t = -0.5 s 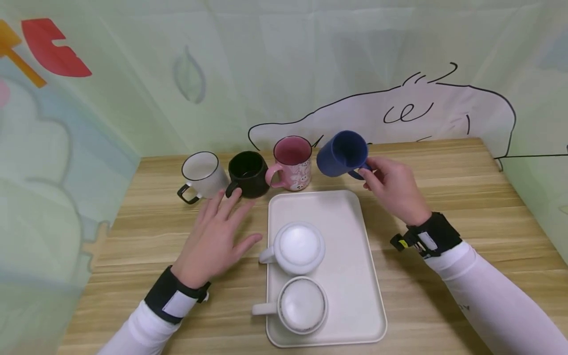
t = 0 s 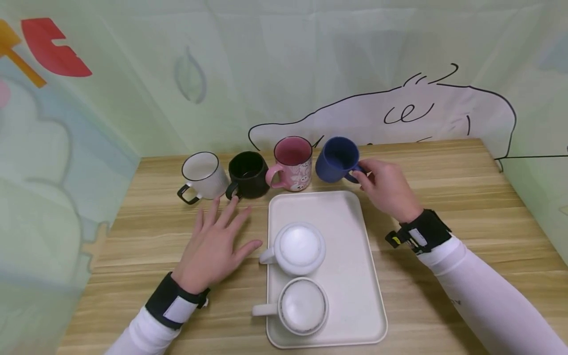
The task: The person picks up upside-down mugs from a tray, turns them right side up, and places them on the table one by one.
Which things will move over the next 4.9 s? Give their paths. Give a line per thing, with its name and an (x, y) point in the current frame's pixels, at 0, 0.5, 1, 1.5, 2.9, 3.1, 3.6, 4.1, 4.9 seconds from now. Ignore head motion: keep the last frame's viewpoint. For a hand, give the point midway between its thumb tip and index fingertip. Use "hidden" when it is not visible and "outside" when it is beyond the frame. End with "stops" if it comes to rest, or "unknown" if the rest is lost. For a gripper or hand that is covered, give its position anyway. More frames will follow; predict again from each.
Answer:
small smooth white mug: (299, 248) (299, 248) (299, 248) (299, 248) (299, 248) (299, 248) (299, 248) (301, 248) (303, 236)
right hand: (341, 172) (336, 176) (337, 176) (338, 173) (362, 200) (365, 208) (369, 226) (370, 236) unknown

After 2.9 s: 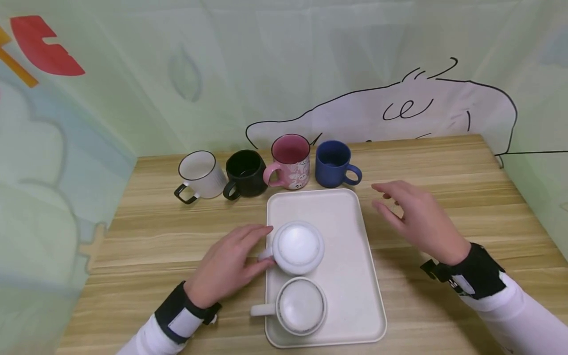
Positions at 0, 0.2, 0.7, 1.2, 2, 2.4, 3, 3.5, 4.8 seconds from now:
small smooth white mug: (297, 248) (297, 248) (297, 248) (299, 247) (301, 235) (304, 214) (311, 181) (317, 170) (340, 156)
left hand: (264, 245) (264, 249) (264, 254) (267, 254) (268, 242) (270, 226) (277, 198) (288, 191) (289, 194)
right hand: (361, 198) (363, 206) (368, 224) (369, 234) unknown

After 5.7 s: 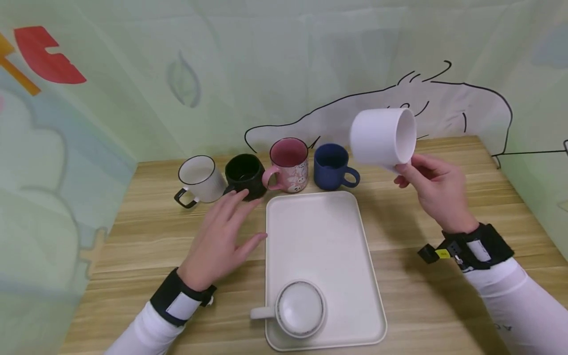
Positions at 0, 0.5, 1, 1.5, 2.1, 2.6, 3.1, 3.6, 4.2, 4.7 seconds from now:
small smooth white mug: (382, 137) (386, 143) (385, 148) (377, 157) (373, 164) stops
left hand: (252, 218) (247, 229) (247, 235) (244, 238) unknown
right hand: (386, 162) (392, 161) (390, 163) (380, 169) (374, 173) (374, 173) (377, 173) (387, 170) (373, 205) (364, 238)

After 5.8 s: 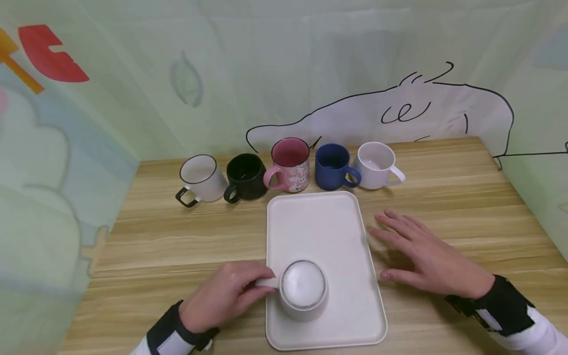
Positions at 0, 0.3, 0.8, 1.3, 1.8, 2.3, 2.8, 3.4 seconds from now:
tall ribbed white mug: (304, 290) (303, 280) (307, 246) (312, 210) (319, 186) (313, 174) (318, 165) (350, 142)
left hand: (267, 288) (267, 278) (265, 250) (273, 223) (289, 202) (297, 202) (300, 200) (285, 198)

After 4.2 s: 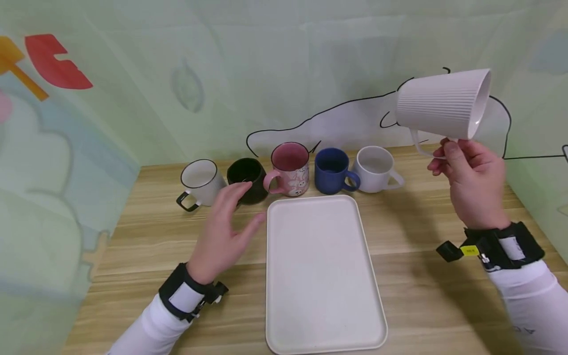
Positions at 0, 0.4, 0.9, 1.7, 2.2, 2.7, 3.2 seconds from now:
tall ribbed white mug: (443, 105) (453, 114) (446, 127) (421, 157) stops
left hand: (249, 200) (240, 210) (240, 225) (238, 235) (239, 237) unknown
right hand: (428, 146) (443, 150) (442, 158) (427, 169) stops

